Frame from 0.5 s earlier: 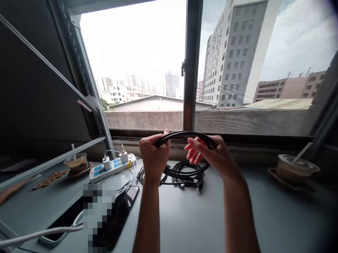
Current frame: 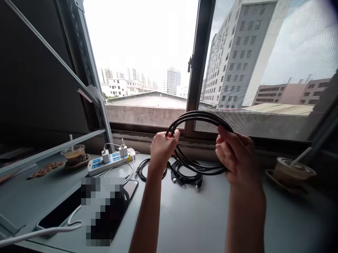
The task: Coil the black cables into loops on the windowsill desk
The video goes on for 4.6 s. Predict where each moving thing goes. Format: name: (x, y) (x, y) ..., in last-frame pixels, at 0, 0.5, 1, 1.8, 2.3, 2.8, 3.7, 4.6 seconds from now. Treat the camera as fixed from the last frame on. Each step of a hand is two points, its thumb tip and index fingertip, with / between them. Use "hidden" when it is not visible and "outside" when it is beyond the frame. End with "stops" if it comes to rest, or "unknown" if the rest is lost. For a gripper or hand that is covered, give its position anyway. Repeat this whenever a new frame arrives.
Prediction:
black HDMI cable: (201, 143) (184, 140) (189, 126) (182, 135) (174, 135) (175, 132) (169, 142) (173, 142)
right hand: (219, 127)/(218, 145) (199, 139)/(198, 156) (202, 124)/(206, 133) (195, 127)/(213, 114) (188, 130)/(188, 126) (187, 130)/(193, 118) (185, 136)/(190, 150) (190, 132)/(189, 120)

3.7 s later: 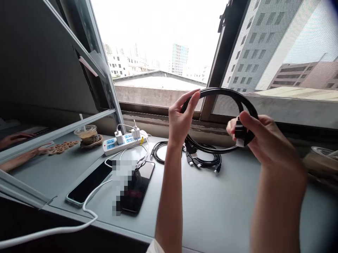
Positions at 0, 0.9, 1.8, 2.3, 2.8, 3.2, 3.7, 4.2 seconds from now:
black HDMI cable: (219, 120) (213, 121) (207, 151) (206, 152) (206, 152) (208, 153) (206, 155) (204, 154)
left hand: (198, 95)/(199, 94) (194, 97)/(197, 107) (199, 147)/(195, 145) (197, 146)/(193, 144) (203, 140)/(196, 136) (220, 169)/(213, 158) (214, 172)/(212, 160) (210, 164)/(213, 162)
right hand: (238, 113)/(234, 133) (228, 111)/(225, 95) (217, 144)/(216, 145) (214, 141)/(213, 143) (230, 135)/(228, 135) (242, 129)/(237, 127) (214, 153)/(214, 146) (215, 155)/(216, 153)

